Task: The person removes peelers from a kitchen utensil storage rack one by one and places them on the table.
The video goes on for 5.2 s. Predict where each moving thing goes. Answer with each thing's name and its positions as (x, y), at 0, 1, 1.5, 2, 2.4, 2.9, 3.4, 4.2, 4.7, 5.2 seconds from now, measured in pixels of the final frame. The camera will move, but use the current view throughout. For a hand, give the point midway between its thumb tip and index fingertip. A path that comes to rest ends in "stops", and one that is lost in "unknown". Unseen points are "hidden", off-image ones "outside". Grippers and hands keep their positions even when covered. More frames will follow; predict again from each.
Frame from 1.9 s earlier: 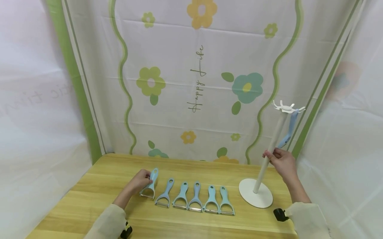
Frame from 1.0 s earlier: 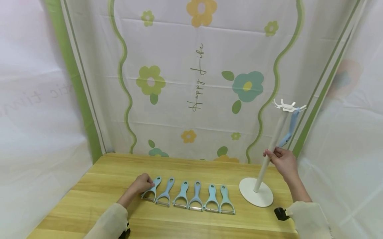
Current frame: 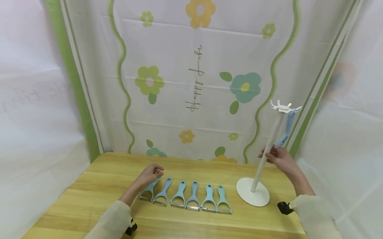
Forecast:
light blue peeler: (288, 129) (276, 129) stops
left hand: (162, 174) (171, 174) (179, 174) (193, 172) (200, 169) (212, 164) (234, 154) (259, 133) (276, 126) (279, 130)

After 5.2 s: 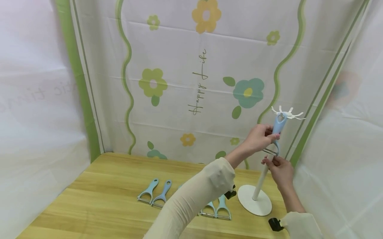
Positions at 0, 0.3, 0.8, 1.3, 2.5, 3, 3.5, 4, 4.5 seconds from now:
light blue peeler: (276, 134) (275, 133) (273, 130) (259, 134) (232, 150) (224, 153) (213, 154) (204, 157) (190, 159)
left hand: (281, 136) (281, 135) (278, 133) (265, 137) (236, 155) (228, 157) (217, 158) (207, 161) (193, 163)

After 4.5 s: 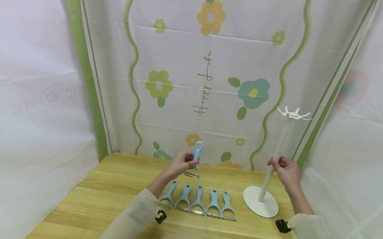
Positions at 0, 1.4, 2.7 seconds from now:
light blue peeler: (196, 159) (157, 171) (142, 182)
left hand: (198, 163) (158, 174) (141, 186)

